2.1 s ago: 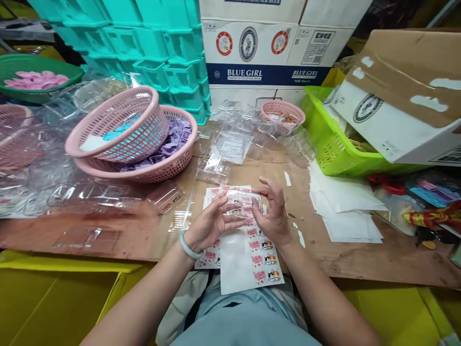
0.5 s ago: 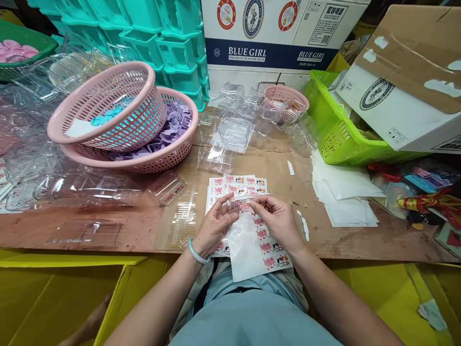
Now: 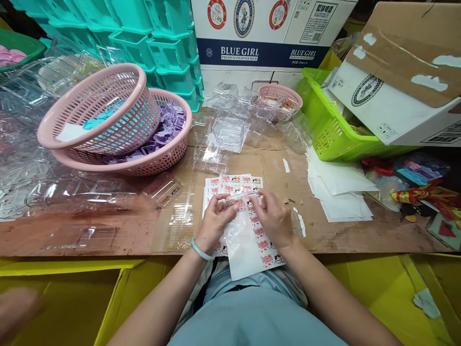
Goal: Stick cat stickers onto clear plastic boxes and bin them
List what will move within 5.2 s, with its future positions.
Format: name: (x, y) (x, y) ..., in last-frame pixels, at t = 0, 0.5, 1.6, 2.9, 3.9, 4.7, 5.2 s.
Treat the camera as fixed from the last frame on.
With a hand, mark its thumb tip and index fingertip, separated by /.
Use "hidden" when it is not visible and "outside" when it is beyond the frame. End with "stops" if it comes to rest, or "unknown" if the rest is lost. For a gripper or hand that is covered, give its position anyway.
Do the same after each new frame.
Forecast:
small clear plastic box: (241, 199) (224, 210) (165, 206) stops
small clear plastic box: (210, 161) (210, 161) (210, 161) (210, 161) (210, 161) (223, 162) (226, 169)
small clear plastic box: hidden hidden hidden hidden hidden (236, 164) (265, 167)
cat sticker: (241, 202) (227, 215) hidden hidden hidden hidden hidden
cat sticker: hidden hidden (258, 201) (248, 200) (272, 185) (272, 156) (296, 148)
left hand: (238, 207)/(230, 198) (219, 222)/(210, 207) (234, 216)/(225, 197) (242, 219)/(240, 210) (236, 181)/(236, 164) (220, 167)/(207, 157) (224, 170)/(221, 165)
right hand: (256, 199)/(259, 195) (237, 202)/(231, 193) (250, 229)/(245, 211) (246, 200)/(243, 197) (273, 181)/(271, 182) (253, 179)/(272, 160) (272, 164)/(293, 150)

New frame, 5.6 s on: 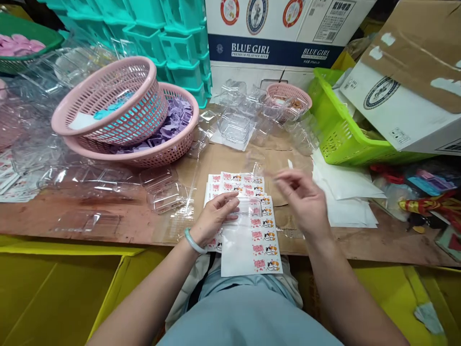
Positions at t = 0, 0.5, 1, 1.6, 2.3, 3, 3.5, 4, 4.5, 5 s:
small clear plastic box: (242, 207) (239, 210) (239, 210) (240, 209) (232, 204) (206, 182) (192, 171) stops
small clear plastic box: (205, 126) (205, 126) (205, 126) (205, 126) (205, 126) (198, 126) (282, 191) (304, 193) stops
cat sticker: (277, 179) (241, 212) (241, 212) (241, 211) (234, 214) hidden hidden hidden hidden hidden
left hand: (237, 200)/(238, 195) (234, 198)/(240, 195) (233, 197)/(240, 195) (238, 203)/(240, 195) (224, 214)/(221, 197) (189, 178)/(181, 164) (239, 212)/(236, 186) (245, 202)/(242, 196) (244, 200)/(240, 184) (243, 198)/(242, 184)
right hand: (279, 181)/(278, 177) (249, 210)/(249, 213) (245, 209)/(246, 213) (246, 209)/(248, 215) (246, 203)/(240, 189) (185, 149)/(197, 129) (272, 200)/(289, 171) (253, 206)/(257, 190) (244, 207)/(246, 189) (256, 203)/(250, 193)

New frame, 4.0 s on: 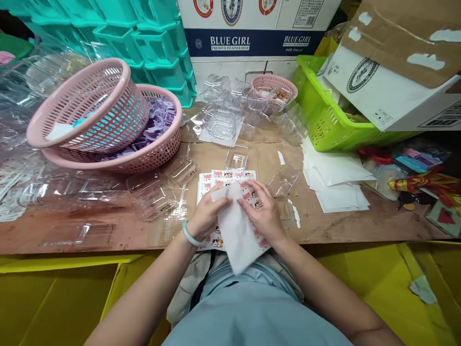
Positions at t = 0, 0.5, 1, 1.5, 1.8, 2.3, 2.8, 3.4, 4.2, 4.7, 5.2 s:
cat sticker sheet, half peeled: (243, 226) (243, 227) (244, 230) (245, 227) (252, 233) (254, 230) (249, 227) stops
small clear plastic box: (237, 159) (237, 159) (237, 159) (237, 159) (237, 159) (237, 159) (237, 159) (237, 159) (238, 154) (224, 190) (223, 196)
cat sticker: hidden hidden hidden hidden hidden (241, 194) (265, 178) (242, 189) (273, 160) (244, 152) (224, 200)
left hand: (234, 197)/(232, 191) (232, 194)/(230, 180) (232, 192)/(232, 179) (236, 195)/(232, 180) (235, 197)/(231, 179) (237, 201)/(234, 179) (227, 206)/(230, 179) (231, 191)/(236, 194) (242, 150)/(234, 147) (213, 198)/(218, 183) (207, 191)/(218, 187)
right hand: (243, 200)/(246, 183) (235, 201)/(236, 184) (247, 197)/(240, 187) (242, 202)/(238, 191) (245, 195)/(240, 193) (242, 200)/(239, 193) (273, 176)/(271, 177) (246, 196)/(253, 178) (249, 178)/(276, 155) (236, 196)/(249, 160) (228, 197)/(230, 199)

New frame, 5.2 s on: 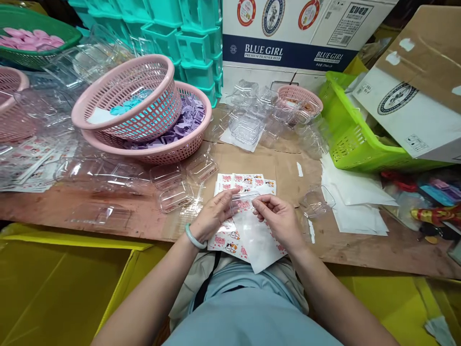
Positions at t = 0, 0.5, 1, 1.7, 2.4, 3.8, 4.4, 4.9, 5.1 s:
small clear plastic box: (246, 200) (244, 200) (244, 200) (248, 202) (246, 201) (246, 196) (194, 168) (196, 163) (196, 163)
left hand: (232, 193)/(240, 190) (231, 193)/(240, 190) (231, 193)/(240, 190) (234, 197)/(240, 193) (233, 195)/(240, 192) (242, 202)/(240, 188) (216, 192)/(215, 200) (243, 208)/(237, 194) (247, 207)/(246, 205)
right hand: (253, 202)/(252, 204) (251, 200)/(250, 203) (250, 201)/(249, 203) (249, 218)/(243, 220) (253, 203)/(252, 206) (256, 195)/(258, 186) (202, 172)/(197, 153) (270, 215)/(268, 200) (277, 225)/(279, 208)

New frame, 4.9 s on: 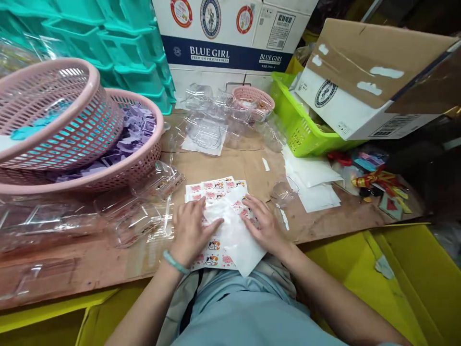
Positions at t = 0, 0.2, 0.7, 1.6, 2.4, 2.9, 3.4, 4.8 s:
cat sticker sheet, half peeled: (239, 229) (241, 231) (238, 228) (237, 228) (267, 233) stops
small clear plastic box: (283, 192) (283, 192) (283, 192) (283, 192) (283, 192) (281, 183) (249, 201) (219, 211)
cat sticker: (240, 206) (240, 206) (246, 205) (258, 193) (245, 210) (328, 179) (279, 171) (221, 214)
left hand: (217, 216)/(208, 203) (221, 214)/(219, 212) (239, 212)/(236, 208) (218, 214)/(217, 193) (245, 210)/(248, 211) (297, 194)/(299, 181) (240, 202)/(230, 192) (211, 218)/(211, 199)
right hand: (244, 217)/(239, 202) (253, 224)/(251, 207) (244, 225)/(246, 204) (266, 187)/(259, 189) (252, 207)/(248, 204) (335, 187)/(335, 182) (263, 196)/(284, 172) (224, 210)/(228, 216)

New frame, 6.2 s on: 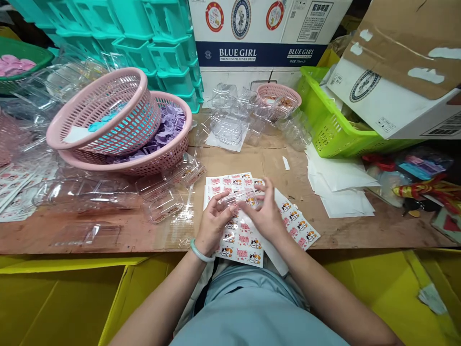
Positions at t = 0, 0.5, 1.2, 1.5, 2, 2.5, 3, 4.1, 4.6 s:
cat sticker sheet, half peeled: (288, 229) (288, 229) (273, 225) (277, 212) (234, 193) (238, 195) (236, 198) (236, 201) (238, 205)
small clear plastic box: (242, 197) (233, 168) (208, 157) stops
cat sticker: hidden hidden hidden hidden hidden hidden (262, 211) (263, 214) (284, 206)
left hand: (234, 207)/(229, 193) (214, 193)/(206, 176) (235, 207)/(236, 197) (268, 234)/(261, 254) (242, 219)/(241, 208) (247, 218)/(247, 208) (249, 219)/(246, 208) (249, 224)/(246, 209) (249, 231)/(246, 218)
right hand: (245, 198)/(262, 177) (232, 180)/(236, 164) (275, 230)/(274, 200) (298, 248)/(287, 232) (248, 230)/(252, 211) (254, 226)/(253, 214) (264, 218)/(261, 211) (260, 228)/(261, 218) (296, 201)/(294, 201)

